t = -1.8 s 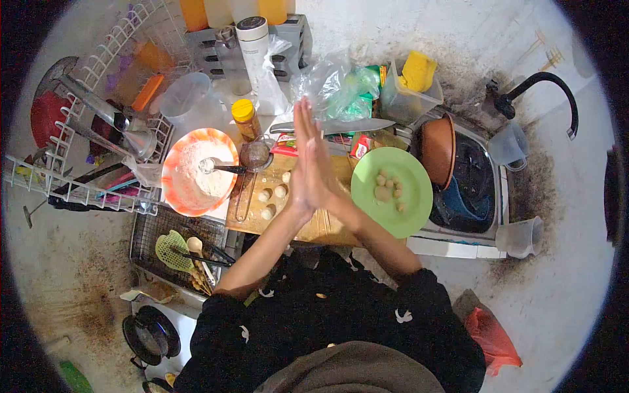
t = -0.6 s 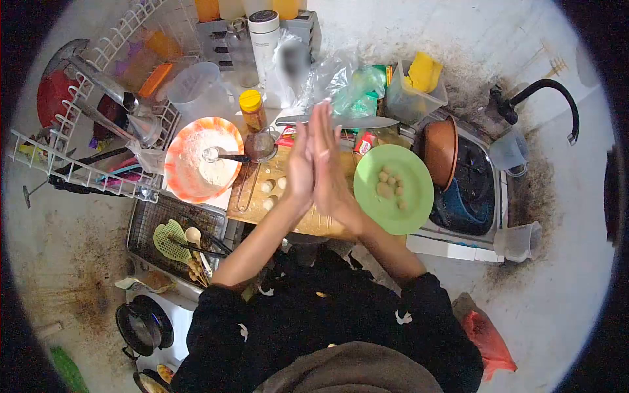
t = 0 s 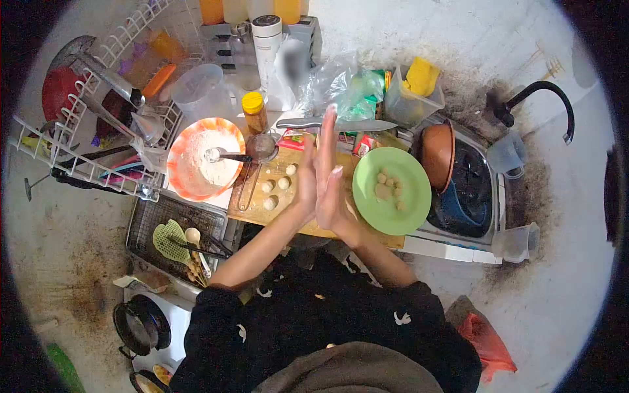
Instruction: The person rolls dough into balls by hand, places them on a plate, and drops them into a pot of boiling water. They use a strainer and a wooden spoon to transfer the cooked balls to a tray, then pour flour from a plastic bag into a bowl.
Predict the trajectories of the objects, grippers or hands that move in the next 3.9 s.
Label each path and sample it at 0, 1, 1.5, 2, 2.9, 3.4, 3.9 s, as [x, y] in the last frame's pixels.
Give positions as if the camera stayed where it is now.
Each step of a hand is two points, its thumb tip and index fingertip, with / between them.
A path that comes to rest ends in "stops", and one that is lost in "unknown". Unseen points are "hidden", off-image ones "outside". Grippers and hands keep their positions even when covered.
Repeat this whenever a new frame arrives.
left hand: [309, 138]/[326, 128] [307, 137]/[318, 125] [307, 148]/[324, 134] [330, 154]/[325, 128] [305, 149]/[318, 138] [300, 151]/[313, 136] [271, 153]/[294, 134]
right hand: [342, 154]/[345, 100] [332, 175]/[330, 125] [325, 184]/[322, 130] [338, 165]/[337, 119] [313, 173]/[320, 124] [297, 167]/[311, 123] [288, 179]/[297, 129]

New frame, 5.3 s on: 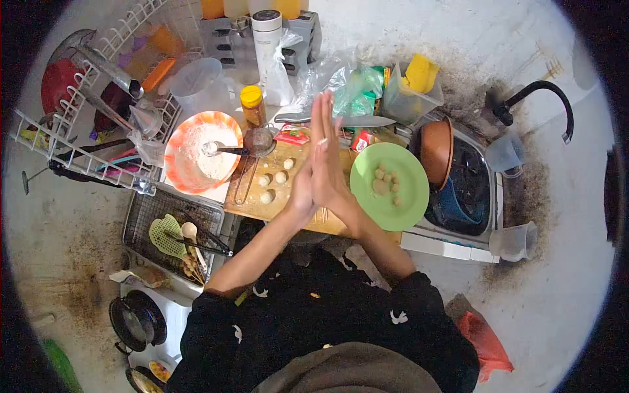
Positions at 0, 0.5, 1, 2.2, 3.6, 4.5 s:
small dough ball: hidden hidden [310, 173] [303, 185] [436, 200] [438, 197]
left hand: [308, 142]/[318, 128] [306, 138]/[300, 116] [258, 129]/[295, 98] [282, 139]/[311, 123] [344, 217]/[334, 179] [365, 208]/[356, 189]
right hand: [313, 153]/[321, 105] [283, 174]/[299, 110] [319, 155]/[335, 94] [316, 172]/[325, 116] [430, 195]/[431, 184] [426, 190]/[426, 190]

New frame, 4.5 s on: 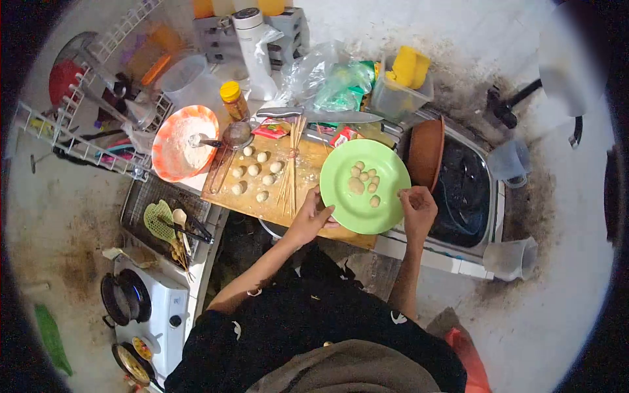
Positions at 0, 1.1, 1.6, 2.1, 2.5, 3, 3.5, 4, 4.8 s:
small metal mesh strainer: [234, 142] [234, 142] [234, 142] [234, 142] [234, 142] [235, 145] [234, 146] [245, 155] [161, 315]
black kitchen tongs: [189, 230] [189, 230] [189, 230] [189, 230] [189, 230] [189, 230] [189, 230] [189, 230] [174, 230]
small dough ball: [417, 200] hidden hidden [237, 173] hidden hidden hidden hidden hidden
left hand: [333, 207]/[326, 186] [186, 300]/[185, 292] [189, 261]/[194, 261] [205, 191]/[198, 186] [203, 189]/[201, 188] [206, 199]/[202, 190] [195, 191]/[210, 183] [208, 202]/[225, 192] [166, 343]/[169, 337]
right hand: [403, 191]/[405, 192] [190, 251]/[190, 243] [187, 225]/[186, 216] [226, 172]/[230, 167] [218, 188]/[216, 183] [222, 190]/[214, 186] [212, 198]/[203, 195] [216, 240]/[203, 233] [187, 247]/[184, 222]

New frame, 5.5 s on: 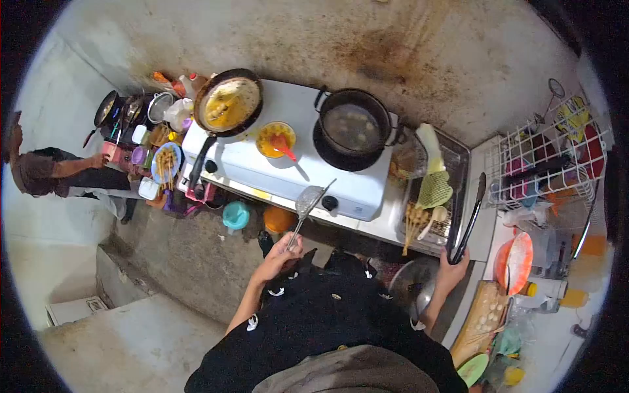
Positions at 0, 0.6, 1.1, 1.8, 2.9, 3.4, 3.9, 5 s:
small metal mesh strainer: [308, 206] [152, 148] [149, 147] [150, 147] [165, 146] [164, 148] [169, 145] [169, 146]
black kitchen tongs: [466, 221] [219, 110] [205, 108] [211, 95] [217, 98] [213, 103] [212, 103] [214, 110]
left hand: [299, 254]/[301, 246] [164, 178]/[165, 176] [155, 175]/[155, 174] [154, 174]/[156, 171] [165, 174]/[166, 170] [165, 175]/[165, 172] stops
right hand: [447, 249]/[465, 246] [247, 128]/[244, 104] [226, 112]/[225, 102] [222, 101]/[235, 93] [230, 114]/[238, 100] [224, 112]/[237, 101] [222, 114]/[236, 102] [224, 122]/[239, 114]

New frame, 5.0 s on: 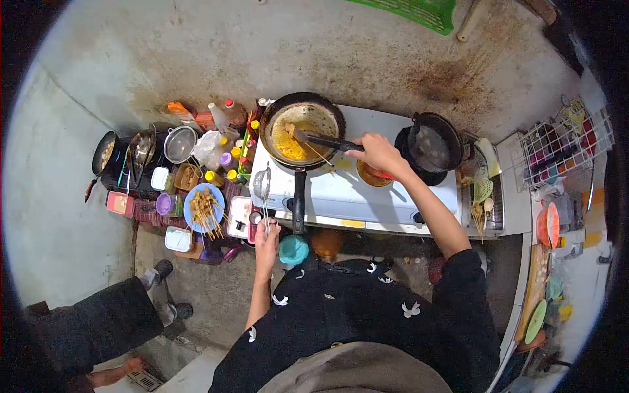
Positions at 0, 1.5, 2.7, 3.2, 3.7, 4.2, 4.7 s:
small metal mesh strainer: [262, 190] [264, 191] [255, 194] [258, 196] [256, 196] [253, 197] [249, 201]
black kitchen tongs: [328, 141] [326, 131] [311, 122] [320, 114] [304, 125] [304, 131] [305, 134]
egg-coated skewer of balls: [303, 140] [299, 132] [290, 135] [288, 132] [285, 134] stops
left hand: [279, 226]/[275, 223] [280, 228]/[276, 225] [273, 232]/[270, 228] [275, 232]/[271, 229] [274, 232]/[269, 228] [272, 233]/[268, 230] [268, 234]/[264, 231]
right hand: [350, 155]/[358, 145] [345, 146]/[352, 138] [338, 123]/[329, 107] [352, 114]/[343, 100] [330, 133]/[331, 120] [330, 141]/[333, 131] [331, 142]/[336, 133]

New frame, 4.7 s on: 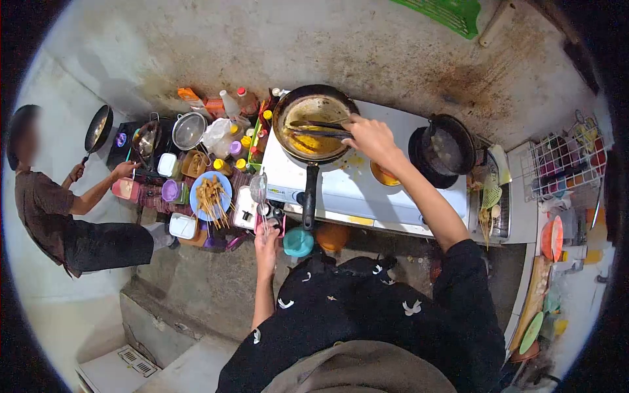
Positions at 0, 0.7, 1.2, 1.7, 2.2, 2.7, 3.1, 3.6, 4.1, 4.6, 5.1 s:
black kitchen tongs: [321, 129] [324, 125] [328, 136] [336, 142] [338, 147] [340, 147] [341, 153] [355, 140] [347, 137] [353, 134] [338, 139]
egg-coated skewer of balls: [299, 132] [302, 128] [309, 145] [309, 147] [309, 145] [309, 146] [312, 146] [312, 145] [309, 137] stops
right hand: [347, 139]/[353, 130] [348, 137]/[355, 130] [354, 154]/[355, 140] [361, 161]/[363, 145] [363, 167]/[365, 152] [366, 167]/[367, 150] [366, 174]/[368, 157] [380, 159]/[383, 142] [376, 152]/[373, 133] [377, 150]/[376, 133] [366, 158]/[365, 142]

